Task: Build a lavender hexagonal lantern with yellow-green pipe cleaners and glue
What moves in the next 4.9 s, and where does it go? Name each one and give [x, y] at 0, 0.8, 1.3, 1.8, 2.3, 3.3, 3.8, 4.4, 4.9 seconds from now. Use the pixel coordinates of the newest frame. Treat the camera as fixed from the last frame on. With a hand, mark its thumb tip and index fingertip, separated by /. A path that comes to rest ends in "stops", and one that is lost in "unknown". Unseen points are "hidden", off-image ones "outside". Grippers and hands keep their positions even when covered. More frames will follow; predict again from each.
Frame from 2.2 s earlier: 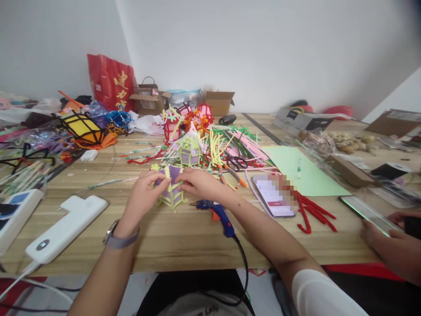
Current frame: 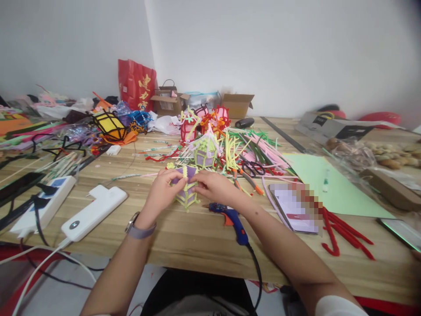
right hand: [193, 189]/[188, 184] [194, 187]/[189, 186] [194, 188]/[188, 186] [194, 188]/[189, 186] [194, 188]/[189, 186] [194, 188]/[189, 186] [199, 172]/[196, 171] [190, 171]/[188, 174] [193, 169]/[194, 168]

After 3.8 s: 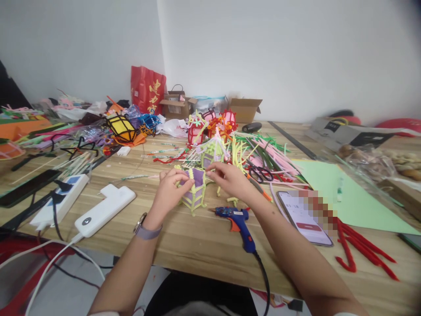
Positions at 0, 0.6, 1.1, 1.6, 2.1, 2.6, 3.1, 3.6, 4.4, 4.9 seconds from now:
short yellow-green pipe cleaner piece: hidden hidden hidden [200, 163] [196, 176] stops
left hand: [191, 181]/[191, 185] [193, 179]/[192, 187] [196, 185]/[195, 188] [196, 184]/[195, 188] [194, 182]/[194, 186] [195, 183]/[195, 185] [187, 170]/[193, 176] [194, 179]/[197, 176] [192, 177]/[195, 175] [193, 176]/[192, 174]
right hand: [206, 175]/[204, 174] [197, 174]/[195, 177] [199, 172]/[201, 171] [202, 169]/[201, 170] [199, 179]/[198, 181] [200, 181]/[199, 182] [201, 180]/[199, 182] [205, 176]/[201, 174] [238, 229]/[243, 230] [246, 236]/[245, 227]

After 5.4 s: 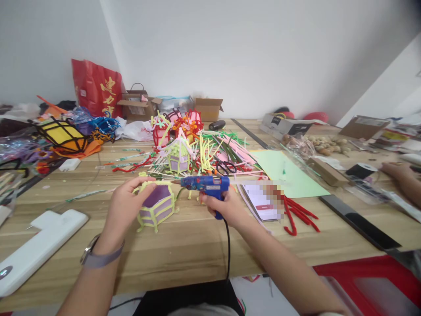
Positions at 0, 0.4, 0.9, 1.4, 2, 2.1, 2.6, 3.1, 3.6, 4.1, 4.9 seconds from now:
blue hot glue gun with orange trigger: [211, 188] [210, 181] [206, 187] [208, 185] [199, 185] stops
right hand: [199, 197]/[203, 198] [198, 190]/[197, 188] [195, 197]/[197, 202] [196, 191]/[197, 199] [188, 190]/[192, 197] [186, 190]/[192, 196] [187, 189]/[193, 195] [187, 189]/[194, 199] [186, 187]/[194, 200] [186, 187]/[195, 200] [187, 186]/[199, 199]

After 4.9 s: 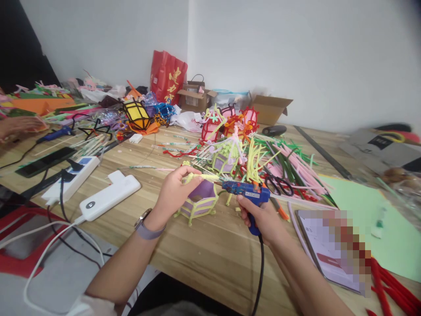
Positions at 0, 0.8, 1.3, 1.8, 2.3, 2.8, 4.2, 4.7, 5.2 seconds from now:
blue hot glue gun with orange trigger: [250, 197] [250, 197] [250, 197] [252, 194] [279, 197] [249, 248] [241, 252] stops
right hand: [235, 195]/[244, 213] [235, 195]/[246, 212] [235, 195]/[246, 213] [247, 189]/[239, 194] [287, 191]/[264, 197] [243, 246]/[240, 248] [219, 178]/[215, 179] [219, 179]/[214, 181] [217, 180]/[212, 182]

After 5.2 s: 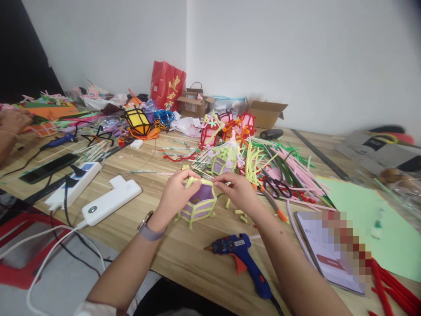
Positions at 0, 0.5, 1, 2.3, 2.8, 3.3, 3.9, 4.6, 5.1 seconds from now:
left hand: [198, 181]/[199, 181] [196, 182]/[198, 181] [197, 182]/[198, 181] [199, 181]/[202, 179] [198, 181]/[202, 182] [199, 180]/[202, 181] [185, 192]/[185, 187] [183, 193]/[186, 192] [184, 194]/[187, 193]
right hand: [215, 183]/[211, 185] [215, 184]/[209, 185] [211, 182]/[204, 181] [208, 182]/[202, 183] [214, 182]/[209, 183] [212, 183]/[207, 184] stops

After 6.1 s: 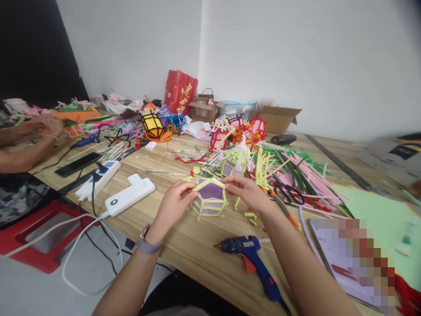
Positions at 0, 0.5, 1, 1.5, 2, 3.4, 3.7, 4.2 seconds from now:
left hand: [197, 192]/[198, 189] [199, 198]/[197, 187] [190, 192]/[187, 191] [174, 176]/[177, 191] [214, 182]/[215, 179] [210, 184]/[212, 181] [210, 184]/[213, 179] [211, 184]/[216, 180]
right hand: [224, 186]/[220, 183] [224, 186]/[219, 184] [224, 187]/[219, 184] [224, 187]/[220, 183] [224, 187]/[220, 184] [215, 184]/[212, 184] [215, 184]/[212, 185] [232, 175]/[229, 175]

